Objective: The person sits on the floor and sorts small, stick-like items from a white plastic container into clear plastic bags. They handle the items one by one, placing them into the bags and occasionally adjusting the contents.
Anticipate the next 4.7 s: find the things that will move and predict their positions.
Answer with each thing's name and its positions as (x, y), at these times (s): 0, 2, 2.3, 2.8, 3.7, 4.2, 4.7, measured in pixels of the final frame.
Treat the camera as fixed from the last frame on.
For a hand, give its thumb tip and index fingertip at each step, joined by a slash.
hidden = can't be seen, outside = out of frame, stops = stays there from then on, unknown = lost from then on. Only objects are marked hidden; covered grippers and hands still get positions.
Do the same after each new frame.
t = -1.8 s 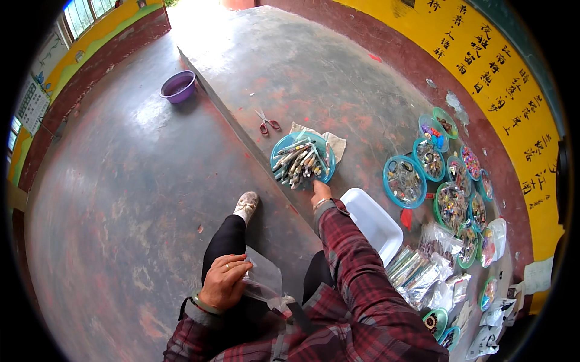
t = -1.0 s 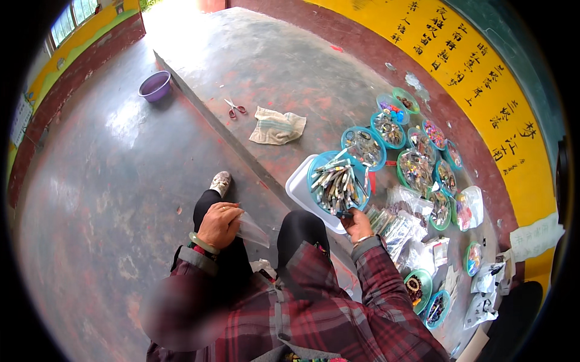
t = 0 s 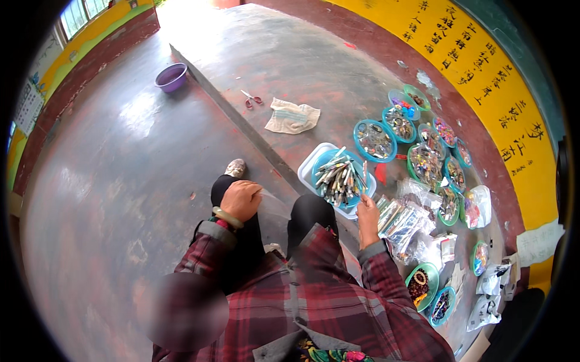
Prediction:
black pen: hidden hidden hidden hidden (360, 179) (366, 183) (342, 257)
left hand: (258, 193)/(259, 189) (285, 224)/(292, 216) (284, 222)/(288, 216) (278, 218)/(284, 220) (283, 219)/(286, 219) (282, 220)/(286, 221) (281, 214)/(288, 218)
right hand: (357, 203)/(358, 196) (293, 234)/(291, 224) (295, 234)/(294, 208) (297, 235)/(293, 213) (367, 185)/(370, 187) (387, 196)/(387, 194) (363, 225)/(357, 227)

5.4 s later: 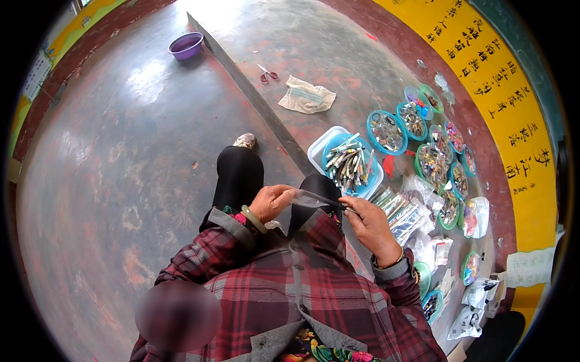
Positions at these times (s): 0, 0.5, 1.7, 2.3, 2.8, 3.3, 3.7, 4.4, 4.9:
clear zip bag: (308, 200) (301, 205) (306, 201) (316, 190) (318, 206) (312, 207) (304, 199) (303, 184) (304, 188)
black pen: (324, 200) (307, 199) (292, 197) (303, 174) (315, 190) (298, 194) (288, 191) (283, 182) (284, 184)
left hand: (290, 192)/(295, 193) (295, 196)/(297, 196) (279, 176)/(285, 175) (287, 189)/(290, 184) (298, 203)/(300, 186) (298, 206)/(300, 204) (293, 200)/(295, 197) (288, 188)/(292, 184) (290, 191)/(294, 186)
right hand: (348, 212)/(344, 201) (311, 200)/(309, 194) (320, 184)/(320, 179) (345, 177)/(343, 171) (330, 190)/(329, 185) (332, 187)/(333, 178) (325, 202)/(331, 200) (365, 176)/(363, 169) (360, 176)/(359, 169)

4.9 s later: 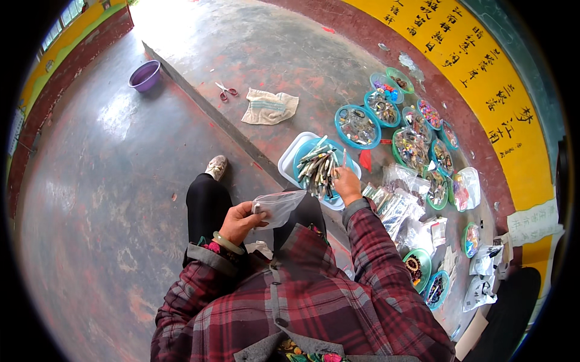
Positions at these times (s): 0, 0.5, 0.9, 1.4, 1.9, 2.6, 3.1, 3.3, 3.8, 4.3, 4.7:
clear zip bag: (277, 208) (279, 208) (279, 208) (278, 209) (278, 209) (290, 221) (279, 227) (275, 228) (274, 222) (279, 220) (275, 214)
orange and white pen: hidden hidden (343, 171) (350, 219) (309, 234) (304, 217) hidden hidden hidden hidden hidden
left hand: (264, 214)/(267, 207) (265, 214)/(269, 207) (265, 214)/(269, 208) (265, 213)/(268, 210) (267, 215)/(271, 211) (275, 226)/(278, 217) (274, 225)/(279, 218) (272, 223)/(278, 216) (269, 222)/(273, 215) (268, 220)/(272, 214) (263, 217)/(268, 211)
right hand: (337, 179)/(334, 172) (333, 177)/(333, 174) (348, 175)/(352, 172) (369, 195)/(362, 194) (323, 248)/(313, 239) (329, 210)/(319, 204) (290, 214)/(285, 207) (284, 214)/(280, 208) (289, 206)/(289, 190) (292, 213)/(294, 212) (324, 182)/(324, 181)

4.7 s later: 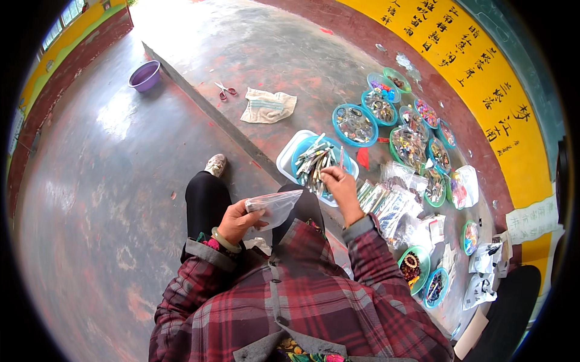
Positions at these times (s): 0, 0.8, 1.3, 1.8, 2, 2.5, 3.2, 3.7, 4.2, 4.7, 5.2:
clear zip bag: (273, 208) (275, 207) (275, 208) (273, 207) (276, 208) (284, 215) (288, 220) (275, 220) (277, 219) (273, 223) (269, 225)
white pen: hidden (339, 162) (360, 194) (292, 258) (314, 225) (310, 198) (294, 208) (277, 210) (273, 212) (270, 215) hidden
left hand: (261, 211)/(266, 206) (265, 211)/(267, 205) (265, 211)/(266, 206) (264, 210)/(268, 203) (267, 211)/(269, 205) (273, 220)/(277, 213) (276, 225)/(281, 216) (272, 222)/(277, 213) (269, 221)/(275, 213) (271, 228)/(275, 212) (266, 223)/(271, 215)
right hand: (321, 178)/(321, 176) (342, 165)/(345, 168) (378, 178)/(373, 177) (313, 257)/(305, 252) (342, 232)/(334, 223) (339, 202)/(335, 194) (309, 204)/(303, 195) (284, 211)/(283, 203) (280, 208)/(281, 191) (281, 214)/(280, 209) (280, 215)/(281, 213)

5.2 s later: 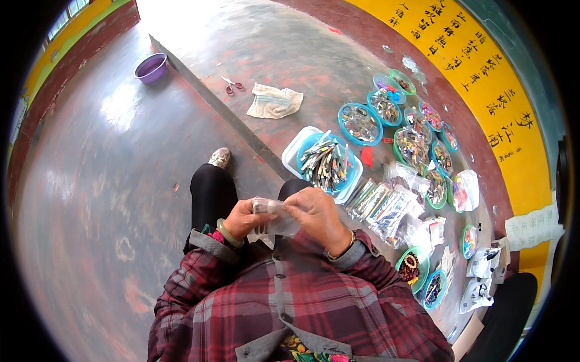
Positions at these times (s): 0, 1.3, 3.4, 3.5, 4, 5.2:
clear zip bag: (275, 218) (279, 207) (284, 215) (285, 213) (274, 214) (280, 219)
left hand: (272, 217)/(277, 209) (272, 203)/(274, 199) (280, 218)/(286, 203) (277, 216)/(284, 203) (271, 210)/(277, 200) (273, 219)/(279, 208)
right hand: (286, 208)/(288, 206) (309, 158)/(307, 157) (334, 183)/(334, 173) (319, 186)/(318, 177) (282, 204)/(279, 195) (319, 158)/(319, 153)

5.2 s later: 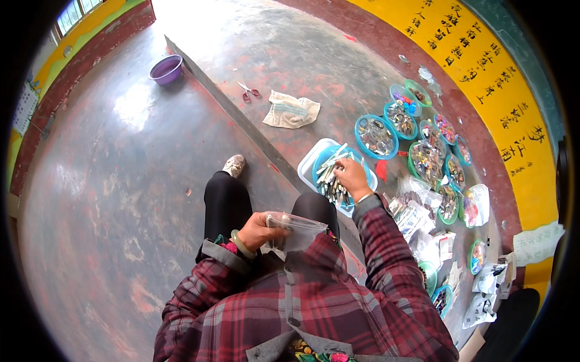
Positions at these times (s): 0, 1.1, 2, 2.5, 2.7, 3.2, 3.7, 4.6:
light blue pen: hidden (355, 186) (322, 250) (315, 253) (342, 236) (343, 209) (323, 212) (289, 217)
right hand: (334, 172)/(334, 166) (375, 173)/(372, 173) (328, 243)/(328, 220) (321, 265)/(313, 260) (344, 236)/(341, 224) (359, 206)/(371, 185) (340, 207)/(347, 188) (298, 221)/(297, 214)

